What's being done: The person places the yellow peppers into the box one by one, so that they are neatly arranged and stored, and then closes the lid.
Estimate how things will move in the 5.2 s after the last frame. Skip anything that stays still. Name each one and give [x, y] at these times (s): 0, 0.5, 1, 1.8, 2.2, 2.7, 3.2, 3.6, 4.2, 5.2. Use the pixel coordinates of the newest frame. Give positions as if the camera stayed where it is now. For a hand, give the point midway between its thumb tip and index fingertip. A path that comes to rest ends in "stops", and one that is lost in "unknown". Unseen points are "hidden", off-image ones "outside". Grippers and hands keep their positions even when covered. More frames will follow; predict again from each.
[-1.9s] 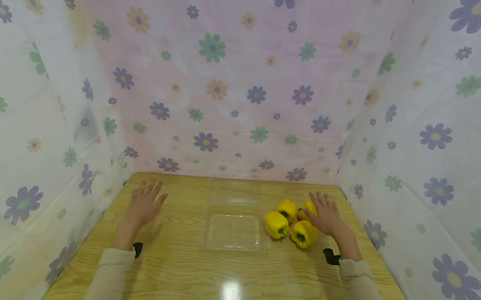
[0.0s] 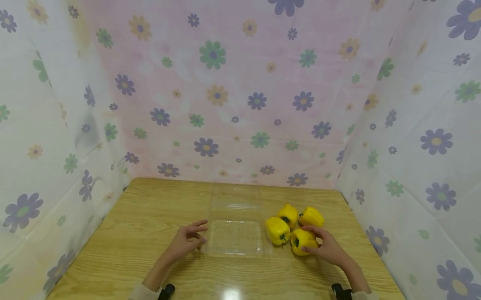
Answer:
yellow bell pepper: [303, 242] [302, 242] [302, 242] [303, 244] [305, 242] [303, 238] [292, 238] [277, 241] [262, 241] [243, 237]
right hand: [306, 238] [305, 239] [307, 240] [307, 241] [309, 240] [308, 235] [297, 236] [283, 240] [268, 241] [248, 233]

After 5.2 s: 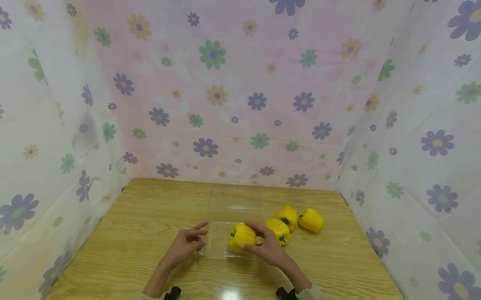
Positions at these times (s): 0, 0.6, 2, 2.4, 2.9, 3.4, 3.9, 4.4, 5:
yellow bell pepper: [243, 238] [236, 237] [227, 227] [224, 227] [223, 225] stops
right hand: [248, 235] [240, 232] [230, 223] [228, 223] [227, 224] [226, 223] [225, 223] [231, 220] [257, 221]

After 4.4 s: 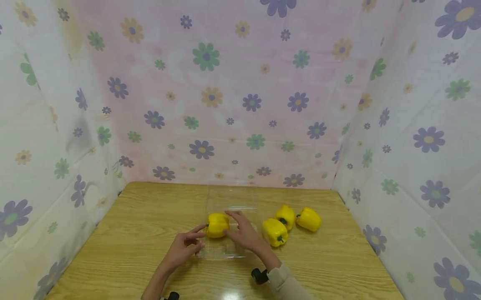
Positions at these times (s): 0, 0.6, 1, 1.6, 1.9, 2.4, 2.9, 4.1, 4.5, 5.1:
right hand: [228, 221] [254, 222] [270, 229] [282, 233] [282, 235] [279, 233] [284, 233] [289, 233] [288, 234] [285, 235]

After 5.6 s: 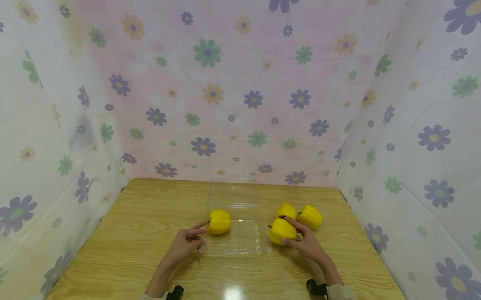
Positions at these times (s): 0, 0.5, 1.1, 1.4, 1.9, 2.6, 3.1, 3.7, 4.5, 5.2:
yellow bell pepper: [283, 232] [285, 223] [270, 224] [262, 223] [252, 220] [246, 221] stops
right hand: [288, 229] [292, 223] [277, 224] [269, 223] [258, 220] [249, 221] [247, 222] [247, 219] stops

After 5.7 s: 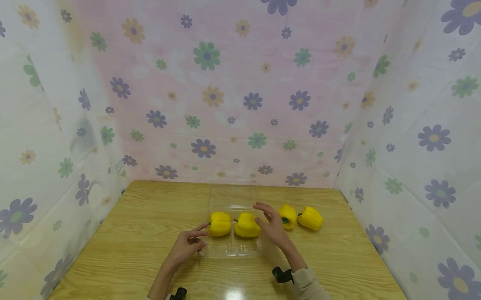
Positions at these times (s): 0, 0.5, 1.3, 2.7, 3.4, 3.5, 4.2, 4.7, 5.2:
yellow bell pepper: [288, 217] [288, 217] [283, 218] [281, 226] stops
right hand: [259, 213] [279, 204] [286, 211] [285, 221] stops

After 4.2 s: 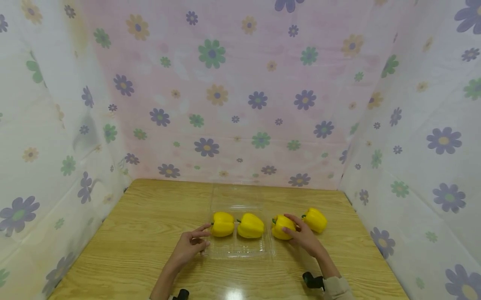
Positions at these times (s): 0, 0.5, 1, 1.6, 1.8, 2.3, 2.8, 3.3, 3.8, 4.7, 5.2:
yellow bell pepper: [283, 227] [283, 227] [283, 226] [283, 226] [283, 226] [284, 223] [284, 220] [278, 221] [270, 226] [247, 236] [234, 239]
right hand: [289, 223] [287, 222] [287, 223] [287, 223] [288, 223] [290, 221] [290, 220] [285, 222] [277, 226] [253, 235] [239, 235]

